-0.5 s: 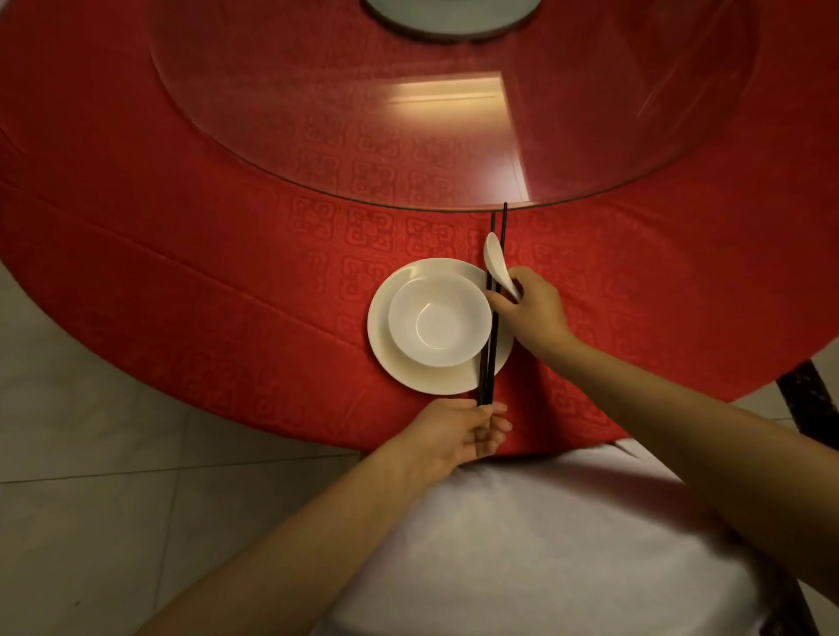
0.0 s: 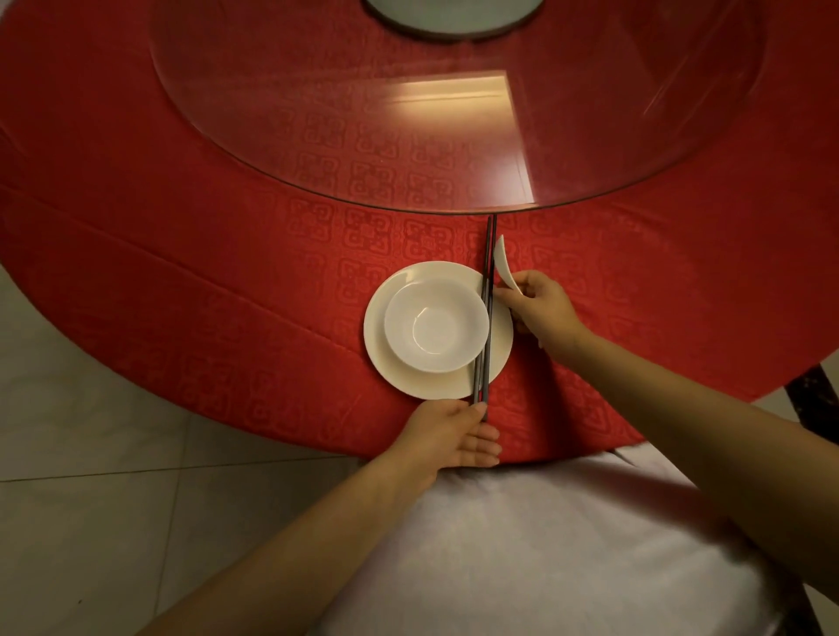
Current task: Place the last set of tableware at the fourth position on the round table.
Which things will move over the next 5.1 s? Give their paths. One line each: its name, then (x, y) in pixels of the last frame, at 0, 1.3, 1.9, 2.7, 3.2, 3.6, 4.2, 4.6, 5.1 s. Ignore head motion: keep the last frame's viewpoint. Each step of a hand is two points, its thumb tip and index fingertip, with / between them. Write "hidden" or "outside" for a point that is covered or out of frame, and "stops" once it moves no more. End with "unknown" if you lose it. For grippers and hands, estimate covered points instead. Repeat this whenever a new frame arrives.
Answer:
white plate: (438, 330) (438, 330) (438, 330) (440, 339) (439, 338) (457, 347) (484, 352) stops
small white bowl: (437, 325) (437, 325) (437, 325) (435, 331) (436, 328) (454, 338) (484, 343) stops
white ceramic spoon: (505, 265) (518, 244) (444, 325) (456, 327) (455, 326) (473, 338) (503, 341) (507, 333) (507, 333)
pair of black chopsticks: (486, 315) (490, 323) (490, 323) (491, 331) (493, 333) (511, 342) (540, 343) (555, 336) (555, 336)
left hand: (487, 403)/(496, 419) (486, 412)/(496, 421) (365, 326)/(362, 319) (366, 336)/(374, 324) (368, 335)/(380, 334) (384, 348)/(392, 345) (414, 353)/(414, 345) (377, 321)/(387, 334) (242, 307)/(226, 282)
right hand: (494, 287)/(499, 288) (520, 275)/(519, 255) (472, 319)/(460, 300) (505, 318)/(502, 342) (506, 320)/(506, 338) (525, 329)/(527, 345) (554, 335)/(556, 351) (600, 312)/(598, 322) (363, 267)/(384, 213)

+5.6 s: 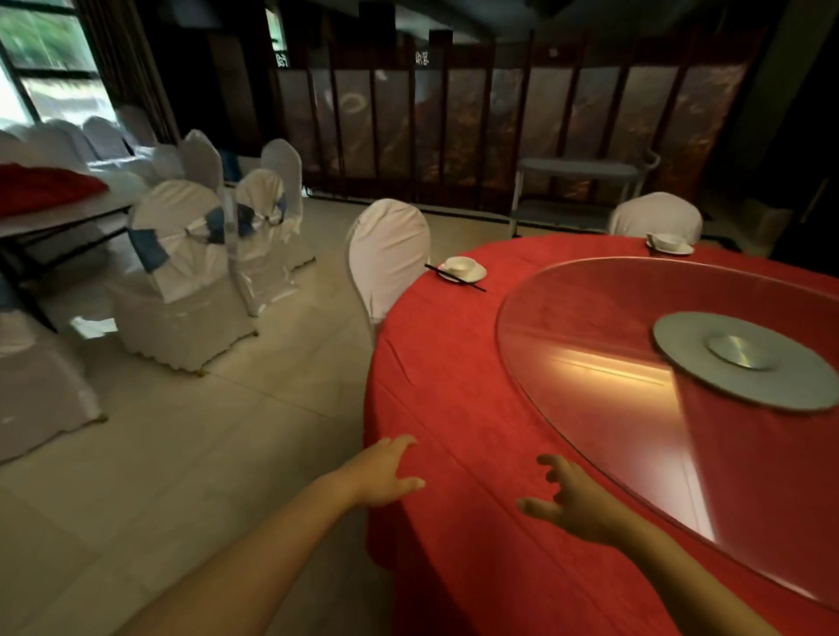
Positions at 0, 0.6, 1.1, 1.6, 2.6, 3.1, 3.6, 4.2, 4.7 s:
white plate: (461, 273) (461, 273) (461, 273) (461, 273) (461, 273) (461, 277) (456, 281) (449, 286) (449, 287)
small white bowl: (460, 266) (460, 266) (460, 266) (460, 266) (460, 266) (463, 273) (459, 276) (452, 280) (452, 282)
pair of black chopsticks: (455, 278) (455, 278) (455, 278) (455, 278) (455, 278) (454, 285) (449, 290) (443, 294) (443, 296)
left hand: (422, 484)/(410, 439) (327, 313)/(327, 303) (350, 244)/(354, 242) (379, 245)/(387, 245) (472, 257)/(483, 262) (474, 267)/(480, 272) (464, 268)/(469, 275) (454, 275)/(460, 281) (455, 274)/(460, 279)
right hand: (515, 505)/(534, 459) (407, 341)/(433, 336) (404, 273)/(421, 279) (418, 276)/(437, 285) (447, 280)/(446, 279) (451, 283)/(450, 280) (449, 288)/(452, 288) (444, 294)/(443, 290) (445, 294)/(447, 297)

